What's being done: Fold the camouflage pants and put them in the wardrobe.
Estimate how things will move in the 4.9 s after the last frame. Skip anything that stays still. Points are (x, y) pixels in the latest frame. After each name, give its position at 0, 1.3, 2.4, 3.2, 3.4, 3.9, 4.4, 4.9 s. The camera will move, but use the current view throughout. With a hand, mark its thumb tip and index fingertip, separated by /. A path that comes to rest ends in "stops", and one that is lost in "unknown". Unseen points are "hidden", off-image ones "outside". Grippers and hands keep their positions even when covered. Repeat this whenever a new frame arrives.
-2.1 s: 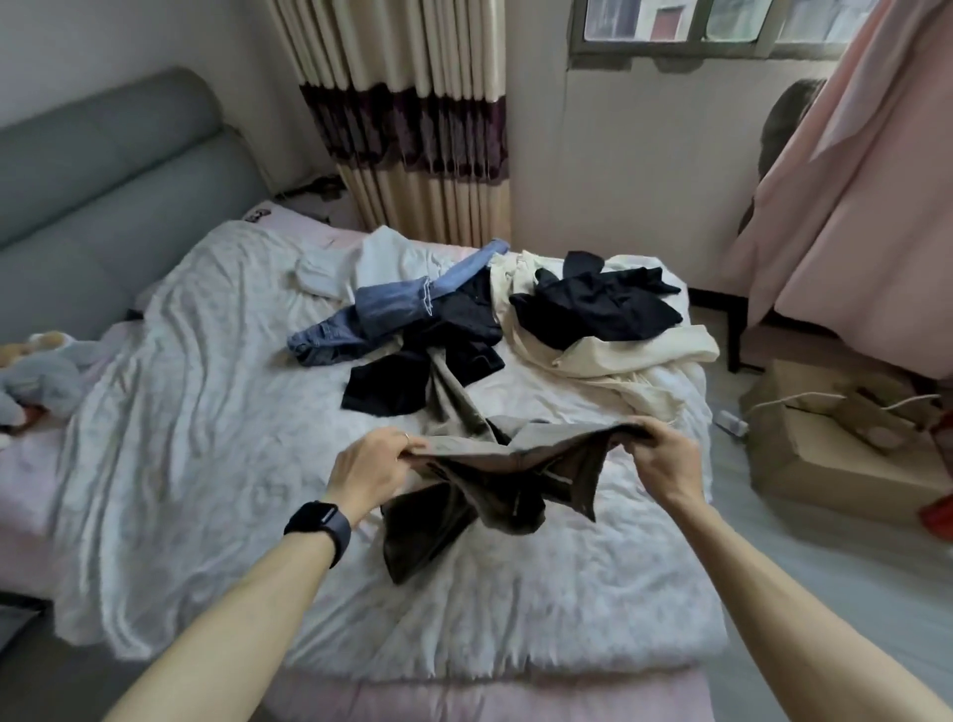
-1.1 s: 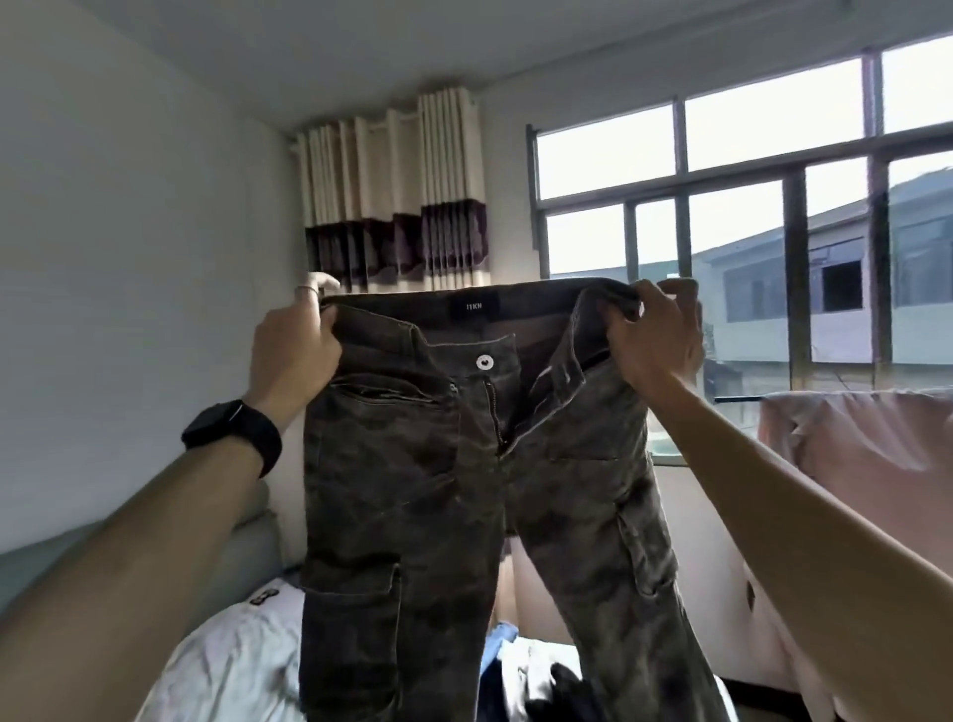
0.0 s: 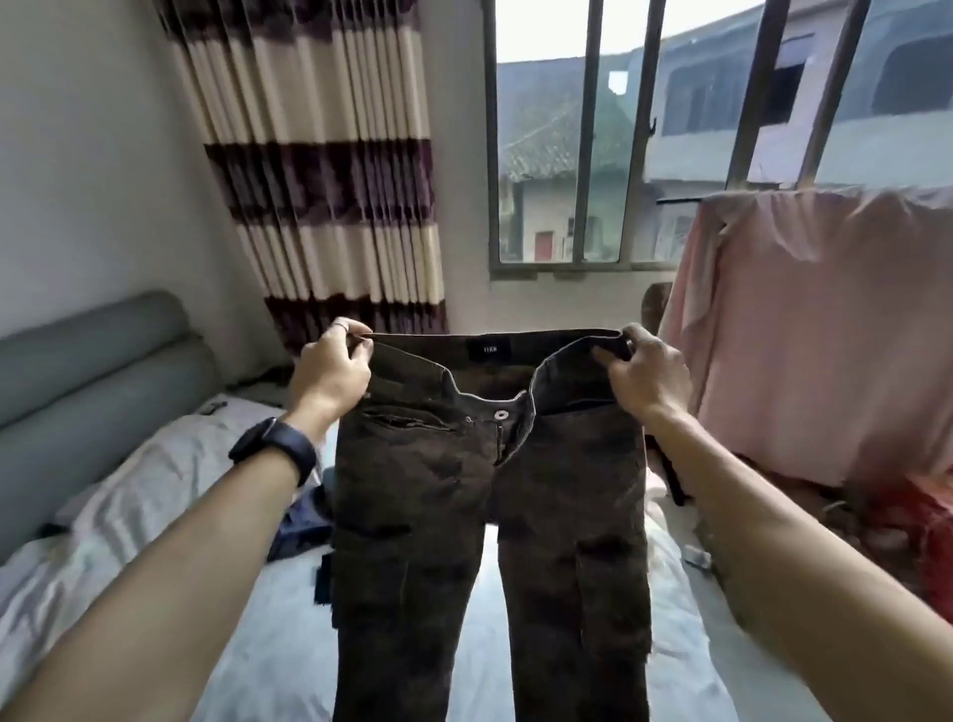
camouflage cargo pants: (491, 503) (531, 632) outside outside outside outside outside outside
left hand: (368, 342)/(370, 337) outside outside outside outside outside outside outside
right hand: (593, 345)/(611, 340) outside outside outside outside outside outside outside

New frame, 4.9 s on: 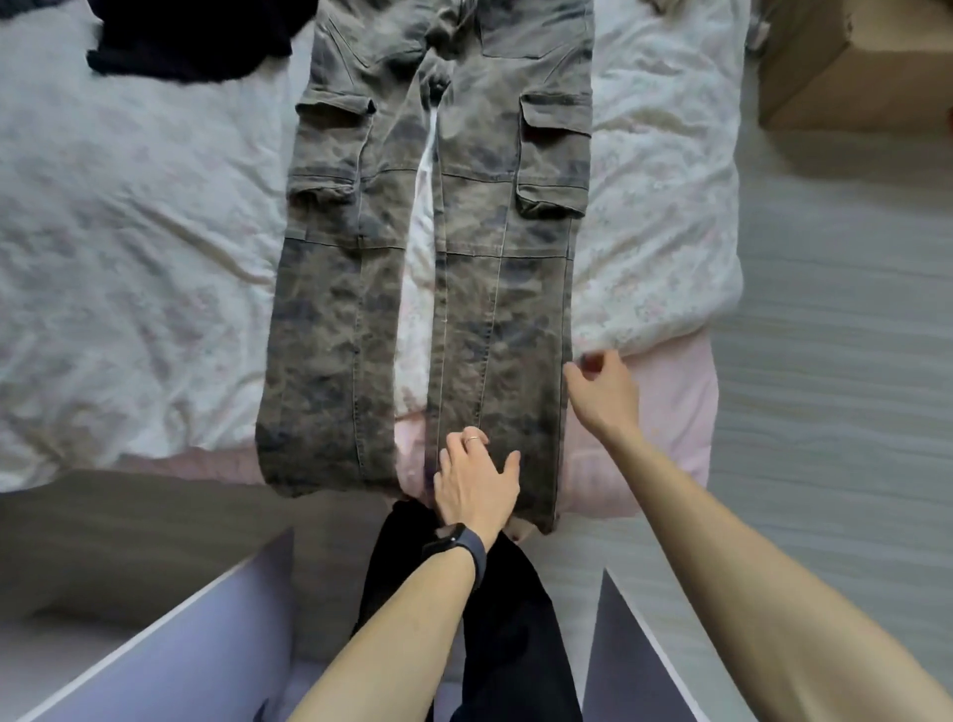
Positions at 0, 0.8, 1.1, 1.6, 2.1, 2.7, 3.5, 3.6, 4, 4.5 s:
camouflage cargo pants: (454, 246) (454, 252) (343, 249) (342, 228) (360, 254) (318, 229) (379, 134) (389, 113) (355, 93) (373, 79)
left hand: (515, 452)/(483, 443) (506, 462)/(489, 470) (338, 451)/(330, 437) (310, 425)/(291, 451) (241, 491)/(244, 467) (263, 304)/(272, 314) (386, 129)/(360, 75) (409, 142)/(396, 82) (326, 63)/(310, 69) outside
right hand: (568, 365)/(582, 365) (548, 277)/(563, 252) (361, 245)/(380, 189) (332, 450)/(353, 444) (323, 385)/(334, 386) (308, 176)/(323, 156) (474, 50)/(490, 88) (486, 38)/(495, 45) outside outside

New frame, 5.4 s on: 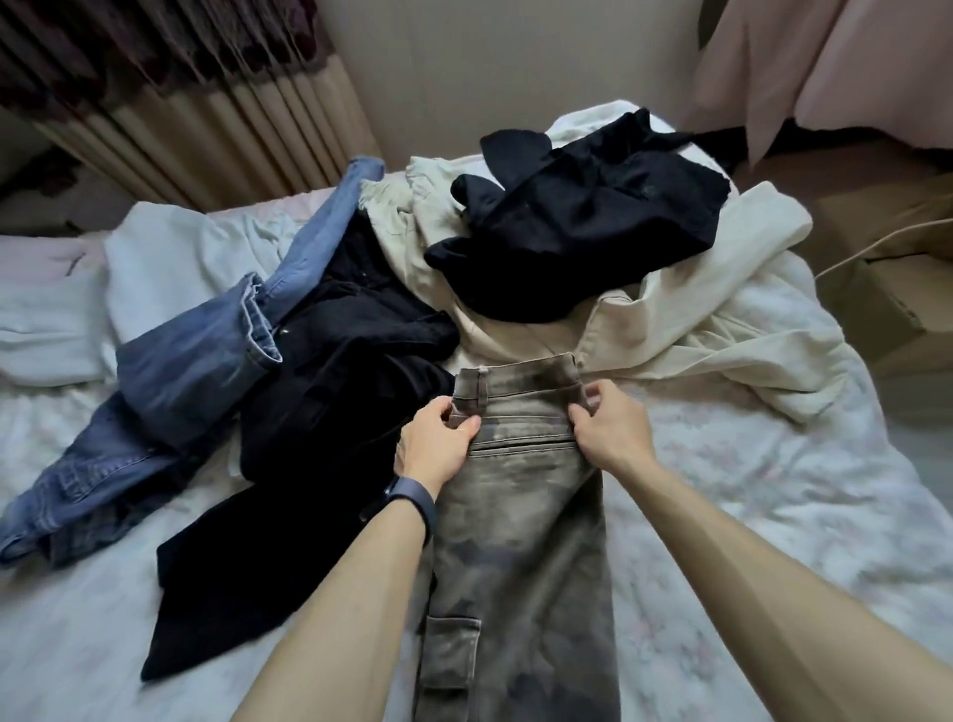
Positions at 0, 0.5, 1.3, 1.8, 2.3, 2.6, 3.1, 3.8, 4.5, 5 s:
camouflage cargo pants: (518, 558) (529, 627) (519, 649) (516, 676) (537, 700) (546, 704) (536, 721) outside outside outside
left hand: (481, 415)/(471, 411) (593, 533)/(561, 522) (560, 524)/(550, 530) (528, 527)/(530, 531) (574, 563)/(550, 534) (589, 582)/(562, 525) (541, 631)/(526, 566) outside outside unknown
right hand: (571, 405)/(577, 397) (584, 572)/(568, 583) (567, 564)/(570, 592) (559, 616)/(553, 668) (650, 620)/(644, 634) (666, 603)/(645, 641) (578, 648)/(588, 593) outside outside unknown

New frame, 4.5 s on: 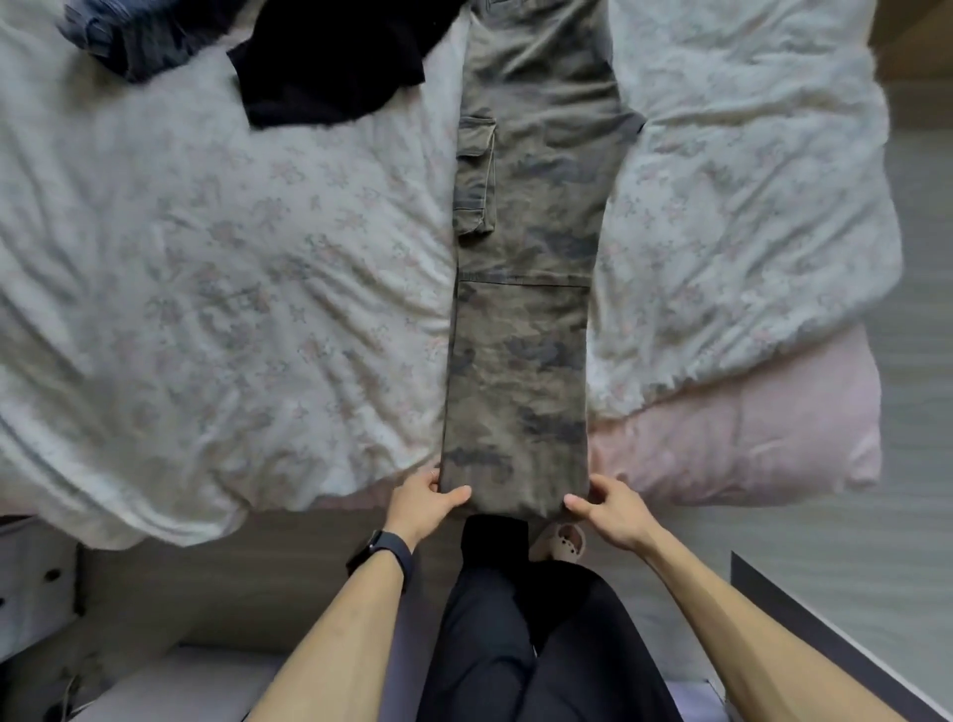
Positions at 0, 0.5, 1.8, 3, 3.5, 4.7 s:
camouflage cargo pants: (529, 268) (569, 348) (615, 424) (635, 445) (616, 298) (563, 216)
left hand: (472, 488)/(459, 481) (514, 640)/(487, 593) (496, 707)/(513, 699) (540, 647)/(525, 611) (526, 203)/(493, 197) (479, 99)/(475, 103)
right hand: (566, 499)/(566, 494) (670, 639)/(661, 598) outside/(774, 692) (874, 659)/(919, 644) (808, 212)/(832, 227) (629, 71)/(641, 76)

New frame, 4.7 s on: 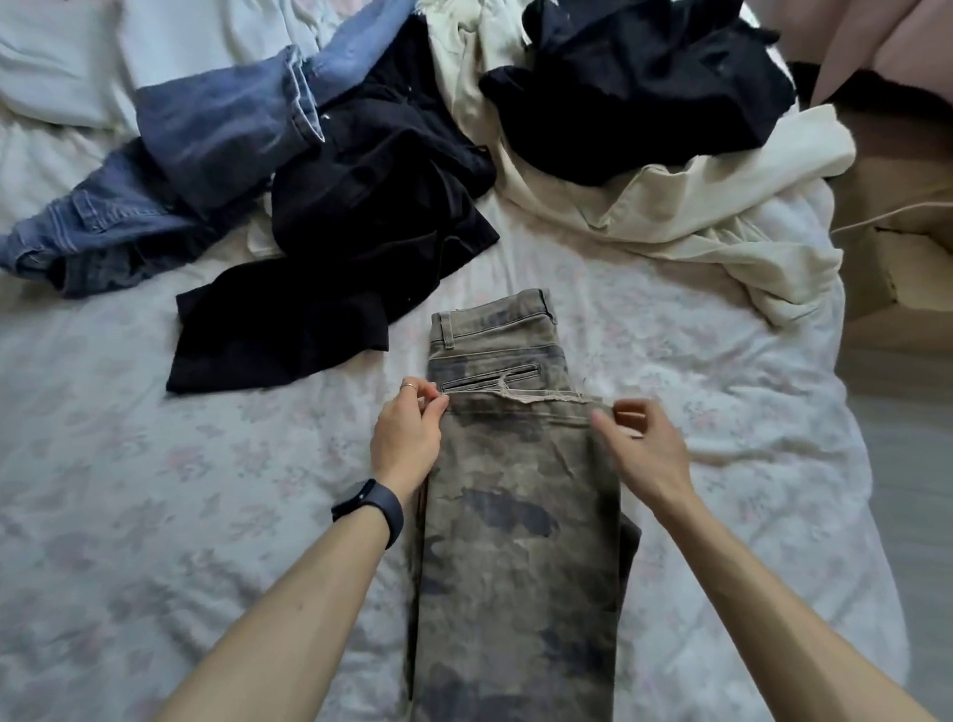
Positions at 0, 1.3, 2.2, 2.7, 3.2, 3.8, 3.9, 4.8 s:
camouflage cargo pants: (518, 536) (513, 474) (500, 496) (498, 525) (495, 504) (496, 513) (498, 513) outside
left hand: (440, 393)/(435, 398) (423, 318)/(418, 321) (444, 671)/(432, 642) (438, 684)/outside (504, 646)/(480, 570) outside/(476, 631) (448, 702)/(479, 624) outside
right hand: (602, 406)/(614, 406) (574, 299)/(581, 302) (575, 678)/(594, 661) outside (493, 600)/(502, 538) outside/(518, 674) outside/(543, 640) outside

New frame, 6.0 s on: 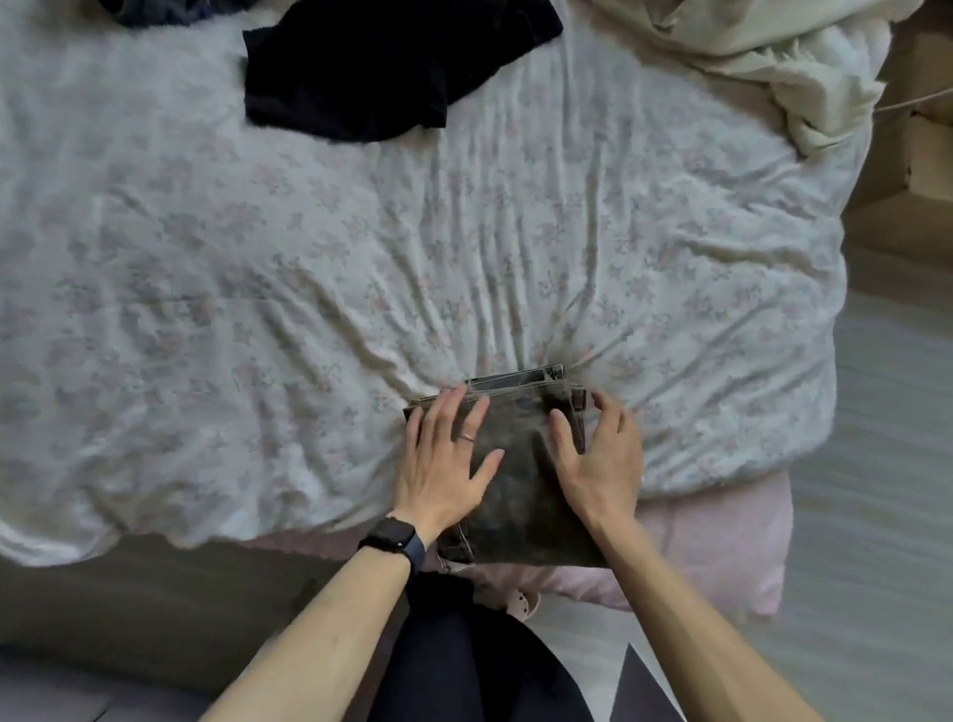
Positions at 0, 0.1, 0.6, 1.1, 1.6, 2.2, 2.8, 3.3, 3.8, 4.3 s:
camouflage cargo pants: (517, 469) (517, 470) (544, 462) (560, 319) (545, 329) (550, 325) (554, 335) (463, 587) hidden hidden
left hand: (491, 445)/(475, 393) (506, 445)/(498, 390) (517, 407)/(493, 395) (559, 321)/(557, 263) (542, 305)/(533, 258) (483, 301)/(482, 307) (476, 299)/(455, 276) outside/(187, 677) unknown
right hand: (561, 412)/(595, 398) (586, 464)/(638, 447) (640, 502)/(649, 507) (584, 304)/(608, 259) (567, 310)/(619, 278) (627, 342)/(640, 311) (640, 348)/(659, 313) (675, 510)/(602, 368) unknown

